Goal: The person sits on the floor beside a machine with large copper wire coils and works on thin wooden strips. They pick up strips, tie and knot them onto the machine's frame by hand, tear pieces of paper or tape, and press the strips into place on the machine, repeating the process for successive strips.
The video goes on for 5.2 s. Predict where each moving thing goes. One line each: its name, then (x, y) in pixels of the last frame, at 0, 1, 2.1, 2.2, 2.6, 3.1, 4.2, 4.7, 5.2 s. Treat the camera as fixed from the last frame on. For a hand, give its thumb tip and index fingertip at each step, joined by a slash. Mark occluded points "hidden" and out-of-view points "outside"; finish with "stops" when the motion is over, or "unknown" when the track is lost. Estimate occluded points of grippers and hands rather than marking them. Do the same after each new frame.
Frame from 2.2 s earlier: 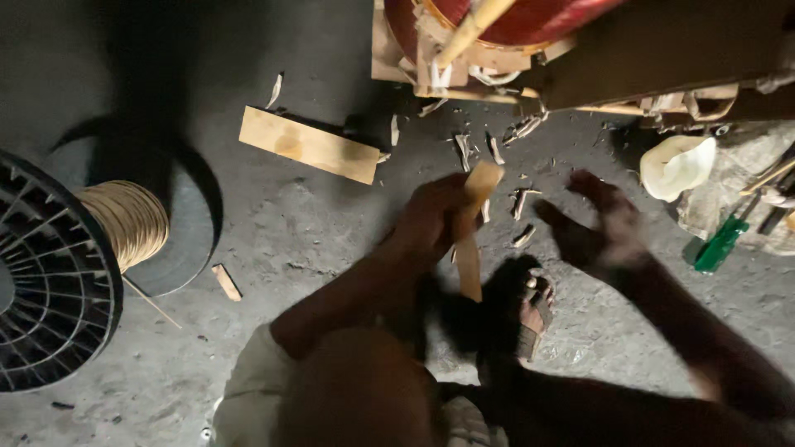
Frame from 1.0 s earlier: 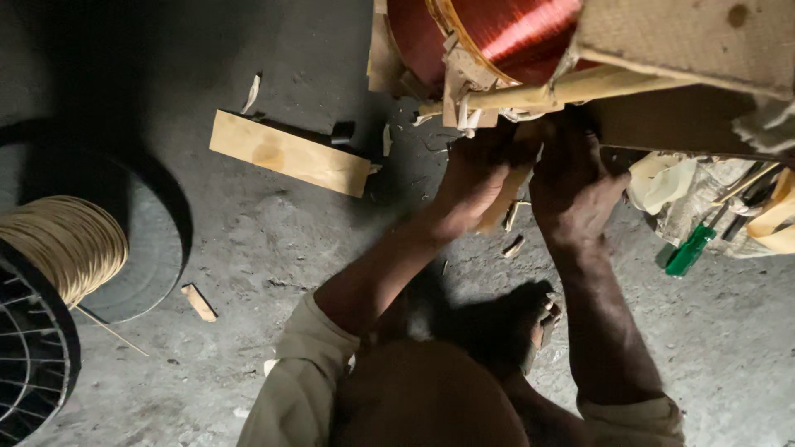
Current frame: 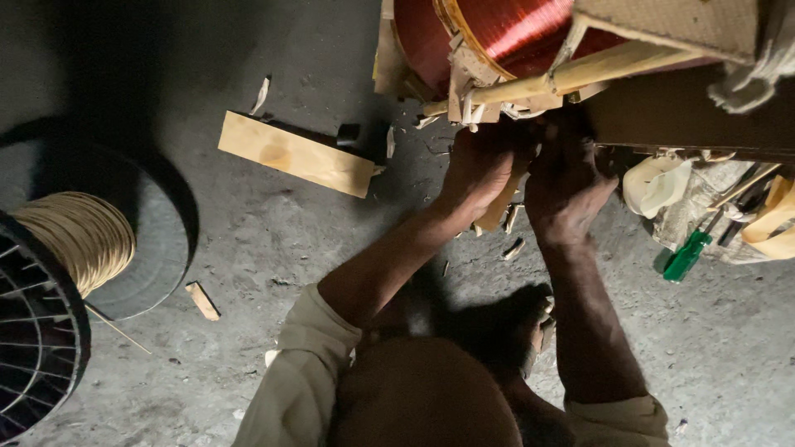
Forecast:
narrow tan paper strip: (502, 199) (500, 192) (501, 173) (501, 159) (598, 107) (554, 102) (518, 121) stops
left hand: (533, 137)/(535, 136) (536, 147)/(538, 136) (508, 129)/(515, 119) (517, 138)/(522, 129) (535, 116)/(511, 120) (546, 100)/(521, 77) (512, 140)/(501, 122) (515, 141)/(508, 123) (511, 142)/(506, 118)
right hand: (552, 129)/(550, 117) (545, 160)/(553, 135) (557, 140)/(547, 107) (559, 140)/(555, 100) (558, 123)/(549, 128) (529, 179)/(555, 123) (513, 151)/(510, 121) (522, 151)/(513, 109) (522, 150)/(520, 127)

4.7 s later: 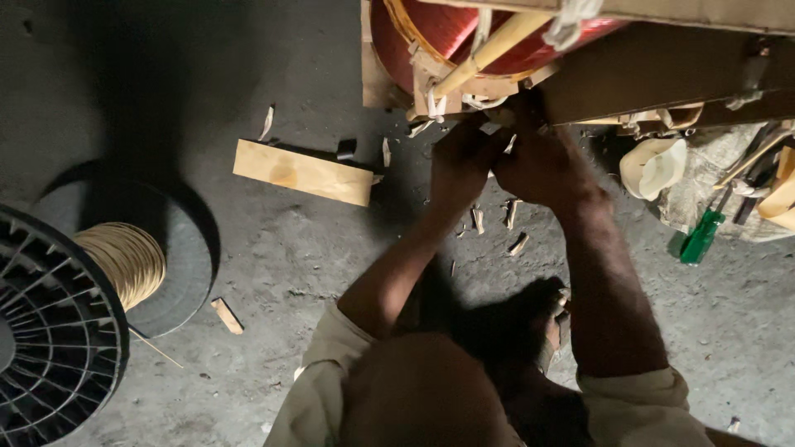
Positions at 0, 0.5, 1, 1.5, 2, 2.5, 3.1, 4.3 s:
narrow tan paper strip: (499, 119) (497, 122) (498, 127) (495, 167) (506, 159) (575, 103) (570, 91) (492, 151)
left hand: (501, 137)/(493, 121) (498, 138)/(491, 118) (497, 150)/(487, 131) (497, 170)/(492, 177) (491, 138)/(486, 122) (530, 114)/(483, 85) (513, 126)/(479, 100) (501, 142)/(483, 108)
right hand: (507, 144)/(492, 107) (507, 143)/(502, 122) (496, 146)/(503, 117) (528, 161)/(527, 98) (523, 126)/(516, 100) (541, 136)/(539, 114) (515, 162)/(520, 96) (502, 129)/(499, 100)

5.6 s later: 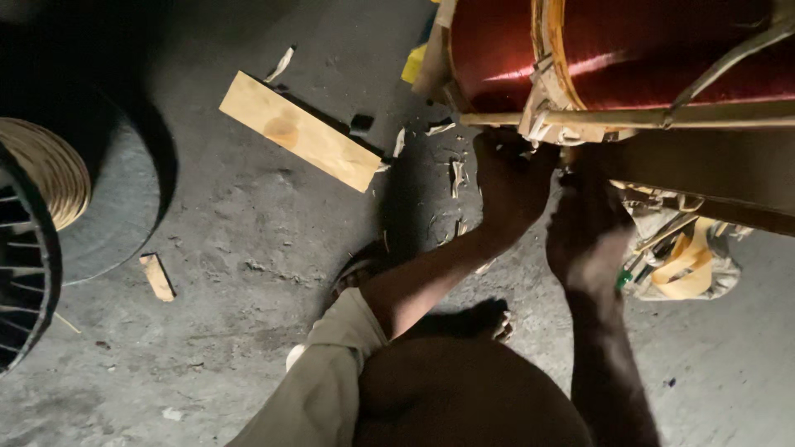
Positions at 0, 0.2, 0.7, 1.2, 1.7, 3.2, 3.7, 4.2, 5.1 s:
narrow tan paper strip: (566, 156) (583, 149) (555, 148) (528, 147) (527, 151) (518, 142) (548, 148) hidden hidden
left hand: (553, 145)/(513, 141) (552, 144)/(514, 139) (534, 153)/(506, 137) (500, 166)/(495, 129) (525, 155)/(520, 149) (513, 153)/(507, 146) (526, 138)/(520, 139) (523, 121)/(527, 129) (514, 172)/(552, 133)
right hand: (575, 200)/(594, 164) (566, 224)/(593, 189) (527, 184)/(536, 144) (536, 162)/(535, 164) (534, 161)/(527, 168) (539, 145)/(568, 137) (562, 191)/(571, 176) (547, 184)/(560, 158) (518, 180)/(549, 124)

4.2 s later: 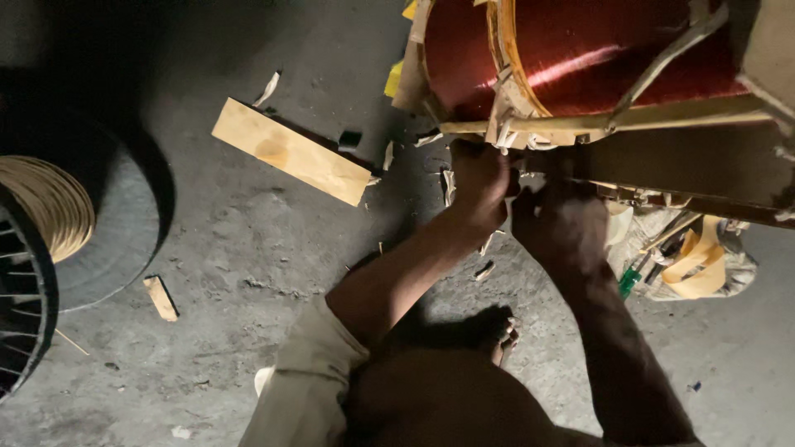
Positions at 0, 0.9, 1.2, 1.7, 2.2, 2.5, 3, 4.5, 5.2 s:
narrow tan paper strip: hidden hidden (530, 163) (509, 162) (512, 160) (501, 164) (506, 158) (511, 158) (515, 160)
left hand: (507, 128)/(512, 135) (501, 179)/(533, 139) (495, 158)/(550, 136) (464, 176)/(535, 136) (478, 153)/(514, 144) (477, 157)/(509, 143) (490, 152)/(510, 146) (487, 156)/(484, 134) (494, 152)/(500, 131)
right hand: (536, 188)/(546, 162) (506, 186)/(530, 130) (502, 208)/(511, 189) (500, 178)/(491, 170) (510, 172)/(500, 174) (506, 204)/(505, 196) (572, 250)/(586, 246) (493, 214)/(517, 158) (488, 220)/(511, 172)

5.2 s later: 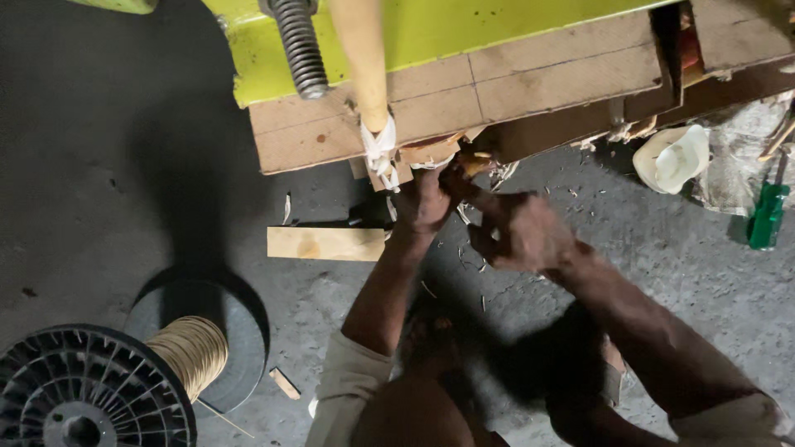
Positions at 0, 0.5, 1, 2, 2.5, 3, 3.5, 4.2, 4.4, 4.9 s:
left hand: (463, 161)/(451, 145) (462, 166)/(453, 147) (471, 165)/(472, 150) (456, 167)/(466, 151) (442, 187)/(457, 133) (446, 170)/(462, 142) (458, 162)/(454, 146) (479, 186)/(466, 147) (394, 227)/(386, 193) (444, 319)/(451, 265)
right hand: (477, 225)/(463, 178) (487, 212)/(498, 159) (487, 219)/(488, 187) (466, 188)/(477, 166) (484, 213)/(496, 161) (473, 182)/(468, 162) (480, 243)/(495, 206) (421, 302)/(414, 273) (387, 299)/(376, 263) (515, 320)/(470, 308)

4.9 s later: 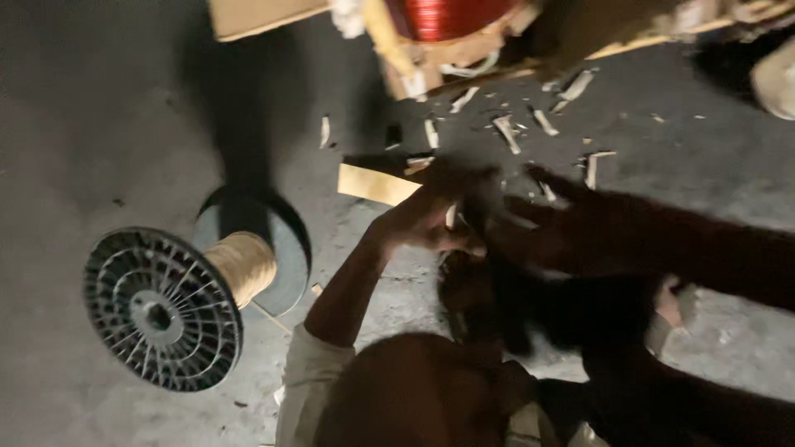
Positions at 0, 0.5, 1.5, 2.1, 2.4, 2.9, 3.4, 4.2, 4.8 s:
wide tan paper strip: (388, 187) (408, 190) (640, 218) (681, 195) (751, 208) outside (723, 185) (510, 321) (767, 188)
left hand: (476, 249)/(490, 193) (415, 204)/(415, 157) (546, 234)/(531, 215) (519, 193)/(513, 190) (515, 204)/(534, 181) (507, 203)/(538, 198) (533, 178)/(517, 181) (384, 330)/(397, 324) (445, 279)/(480, 249)
right hand: (556, 255)/(506, 240) (567, 281)/(538, 251) (597, 237)/(587, 205) (698, 194)/(682, 180) (761, 209)/(757, 206) outside/(781, 214) (721, 176)/(747, 193) (558, 256)/(557, 242) outside

